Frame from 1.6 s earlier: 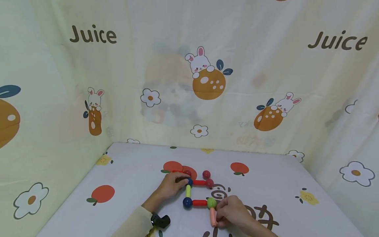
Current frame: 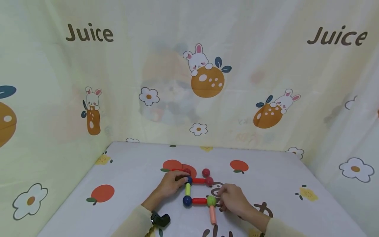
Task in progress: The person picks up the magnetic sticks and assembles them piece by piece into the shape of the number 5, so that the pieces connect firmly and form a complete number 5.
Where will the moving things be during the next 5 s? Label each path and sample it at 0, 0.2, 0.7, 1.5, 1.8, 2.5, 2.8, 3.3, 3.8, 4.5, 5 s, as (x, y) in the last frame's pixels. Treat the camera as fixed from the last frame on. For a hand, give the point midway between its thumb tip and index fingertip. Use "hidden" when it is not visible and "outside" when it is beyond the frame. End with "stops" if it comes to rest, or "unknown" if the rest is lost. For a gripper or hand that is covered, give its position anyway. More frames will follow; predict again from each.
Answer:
right hand: (226, 193) (225, 188) (222, 178) (214, 169) (214, 167) (212, 170) (211, 171) (212, 172) (213, 170) (215, 167) (216, 167)

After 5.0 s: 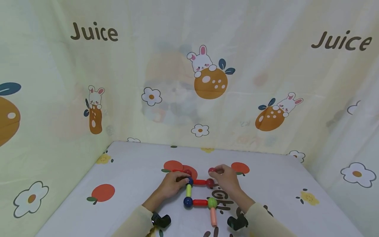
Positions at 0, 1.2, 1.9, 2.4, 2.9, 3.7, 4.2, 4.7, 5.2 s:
red magnetic ball: (212, 171) (215, 178) (216, 185) (217, 189) (216, 198) (215, 211) (212, 216) (211, 218) (211, 226)
right hand: (217, 169) (221, 175) (222, 182) (221, 186) (221, 194) (218, 206) (216, 212) (214, 212) (215, 220)

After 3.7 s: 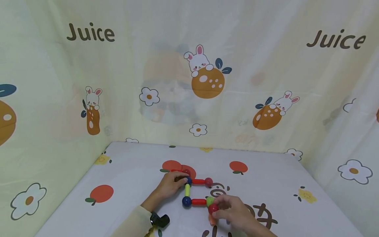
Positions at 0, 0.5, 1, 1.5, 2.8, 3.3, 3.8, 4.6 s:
red magnetic ball: (213, 209) (210, 215) (209, 216) (210, 225) (213, 229) stops
right hand: (216, 205) (214, 210) (213, 211) (214, 219) (219, 219) (217, 217) (217, 214) (216, 219)

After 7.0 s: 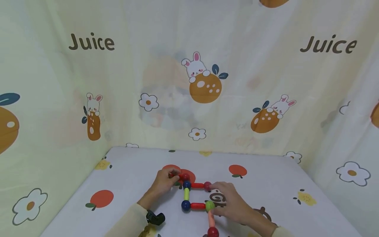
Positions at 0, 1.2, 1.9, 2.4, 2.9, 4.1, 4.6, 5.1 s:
red magnetic stick: (176, 176) (178, 176) (176, 176) (173, 175) (172, 177) (175, 191) (179, 194) (181, 197)
left hand: (186, 173) (189, 175) (188, 177) (185, 175) (183, 176) (182, 188) (185, 190) (188, 192)

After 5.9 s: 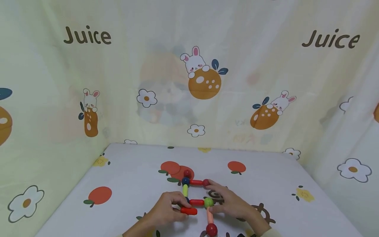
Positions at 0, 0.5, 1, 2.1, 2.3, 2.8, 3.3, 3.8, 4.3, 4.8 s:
red magnetic stick: (188, 211) (191, 218) (195, 225) (197, 230) stops
left hand: (196, 207) (200, 216) (202, 222) (204, 226) (204, 226) (204, 226) (204, 221) (203, 212) (199, 183) (196, 169)

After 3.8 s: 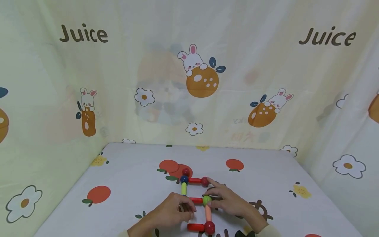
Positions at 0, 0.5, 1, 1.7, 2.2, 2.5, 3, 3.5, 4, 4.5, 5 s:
red magnetic ball: (186, 172) (186, 172) (186, 172) (186, 172) (185, 171) (184, 171) (183, 171) (183, 171) (180, 170) (177, 173) (174, 176)
left hand: (201, 209) (197, 182) (195, 168) (193, 161) (194, 165) (194, 167) (194, 166) (194, 168) (191, 167) (187, 167) (182, 171)

